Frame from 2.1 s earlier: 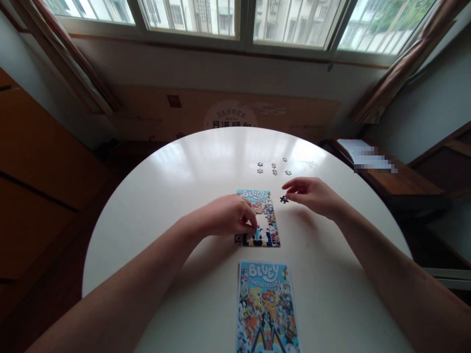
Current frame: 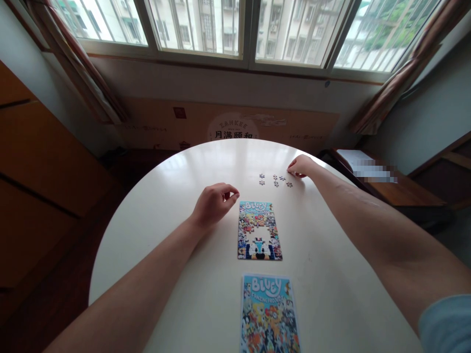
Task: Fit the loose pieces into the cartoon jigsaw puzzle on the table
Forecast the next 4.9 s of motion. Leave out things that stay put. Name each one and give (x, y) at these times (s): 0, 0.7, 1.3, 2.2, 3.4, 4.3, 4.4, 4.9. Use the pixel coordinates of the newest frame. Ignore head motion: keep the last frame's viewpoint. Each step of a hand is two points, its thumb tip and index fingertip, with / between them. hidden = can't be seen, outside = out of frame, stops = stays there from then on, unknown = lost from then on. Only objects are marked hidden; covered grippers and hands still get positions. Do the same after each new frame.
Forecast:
small dark jigsaw piece: (283, 178) (283, 178) (281, 178) (274, 217) (269, 223) (271, 227) stops
left hand: (236, 195)/(238, 196) (235, 194)/(237, 196) (235, 194)/(237, 196) (256, 223)/(257, 224) (264, 224)/(267, 226) (265, 227)/(268, 228) stops
right hand: (286, 173)/(288, 172) (286, 166)/(285, 165) (283, 180)/(281, 177) (270, 217)/(276, 216) (274, 223)/(272, 220) (275, 229)/(273, 229) stops

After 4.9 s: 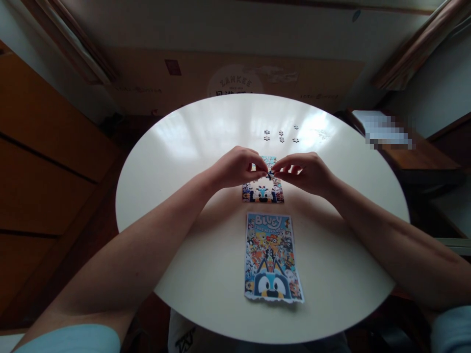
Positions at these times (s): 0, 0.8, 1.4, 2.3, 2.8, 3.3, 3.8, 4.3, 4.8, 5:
small dark jigsaw piece: (270, 175) (277, 166) (296, 150) (288, 151) stops
small dark jigsaw piece: (266, 131) (266, 131) (266, 131) (266, 131) (264, 133) (264, 130) (264, 126) (264, 156) (265, 160) (266, 161)
left hand: (265, 174)/(268, 176) (262, 166)/(263, 168) (239, 145)/(241, 147) (235, 144)/(236, 148) (237, 145)/(238, 147) (237, 145)/(238, 147) (240, 146)/(242, 148) (264, 163)/(263, 164) stops
right hand: (275, 174)/(272, 173) (280, 169)/(273, 156) (300, 149)/(298, 141) (271, 131)/(269, 132) (265, 136)/(264, 132) (265, 137)/(265, 133) (265, 132)/(257, 118) (264, 157)/(268, 157) (265, 155)/(269, 162) (266, 157)/(269, 163)

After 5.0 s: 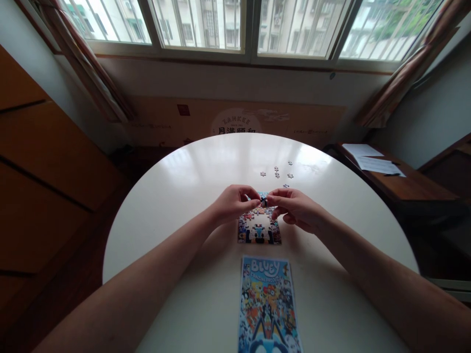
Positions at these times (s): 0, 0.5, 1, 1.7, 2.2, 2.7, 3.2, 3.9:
small dark jigsaw piece: (264, 201) (265, 207) (268, 223) (267, 225) stops
left hand: (261, 204)/(261, 205) (263, 210)/(262, 210) (259, 223)/(263, 225) (259, 227)/(261, 229) (257, 226)/(261, 230) (258, 225)/(261, 228) (258, 225)/(258, 227) (238, 183)/(226, 192)
right hand: (265, 198)/(268, 203) (267, 209)/(265, 207) (272, 224)/(270, 225) (272, 226)/(271, 228) (272, 225)/(272, 230) (274, 223)/(272, 226) (276, 225)/(273, 228) (286, 182)/(291, 199)

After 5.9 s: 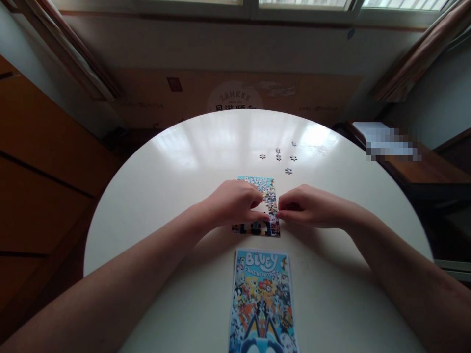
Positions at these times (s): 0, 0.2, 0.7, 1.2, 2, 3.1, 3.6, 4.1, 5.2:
left hand: (265, 217)/(246, 210) (265, 218)/(246, 210) (258, 202)/(236, 203) (253, 213)/(234, 208) (251, 209)/(233, 208) (249, 206)/(233, 208) (249, 212)/(254, 219) (251, 215)/(254, 222) (248, 216)/(259, 224)
right hand: (279, 216)/(289, 221) (277, 214)/(288, 219) (282, 216)/(275, 218) (283, 216)/(279, 220) (282, 207)/(276, 210) (277, 208)/(271, 210) (275, 212)/(268, 213) (273, 214)/(266, 217) (267, 219)/(265, 225)

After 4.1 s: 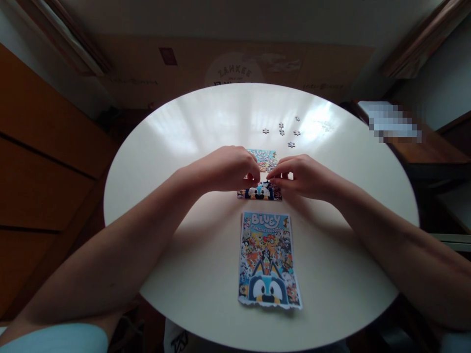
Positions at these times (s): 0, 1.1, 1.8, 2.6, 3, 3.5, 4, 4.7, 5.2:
left hand: (253, 181)/(256, 188) (251, 183)/(261, 190) (244, 182)/(261, 192) (263, 186)/(256, 185) (260, 194)/(269, 199) (268, 200)/(275, 197) (264, 198)/(275, 196) (262, 171)/(265, 175) (263, 178)/(265, 182)
right hand: (274, 181)/(267, 184) (268, 186)/(267, 192) (268, 188)/(267, 185) (268, 182)/(267, 185) (270, 181)/(270, 186) (269, 182)/(268, 186) (269, 182)/(265, 186) (279, 187)/(271, 189) (276, 201)/(266, 193)

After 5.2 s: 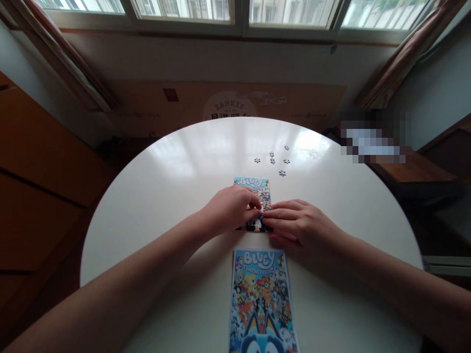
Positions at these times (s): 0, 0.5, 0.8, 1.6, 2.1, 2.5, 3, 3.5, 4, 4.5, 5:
small dark jigsaw piece: (261, 214) (260, 213) (259, 202) (256, 196) (289, 166) (289, 167) stops
small multicolored jigsaw piece: (272, 161) (272, 161) (272, 161) (272, 161) (272, 161) (272, 161) (272, 162) (273, 160) (253, 182) (250, 190) (246, 201)
left hand: (257, 210)/(260, 213) (258, 211)/(261, 212) (258, 199)/(258, 201) (260, 197)/(259, 196) (231, 178)/(235, 176) (230, 179)/(234, 177) (231, 176)/(234, 172) (232, 174)/(238, 171) (252, 188)/(255, 185) (248, 192)/(250, 196) (239, 201)/(244, 203)
right hand: (272, 237)/(261, 226) (272, 237)/(262, 227) (271, 236)/(262, 227) (256, 201)/(257, 199) (291, 166)/(290, 167) (289, 163)/(288, 166) (272, 163)/(276, 161) (274, 162)/(275, 159) (255, 182)/(258, 181) (254, 198)/(252, 195) (257, 206)/(254, 211)

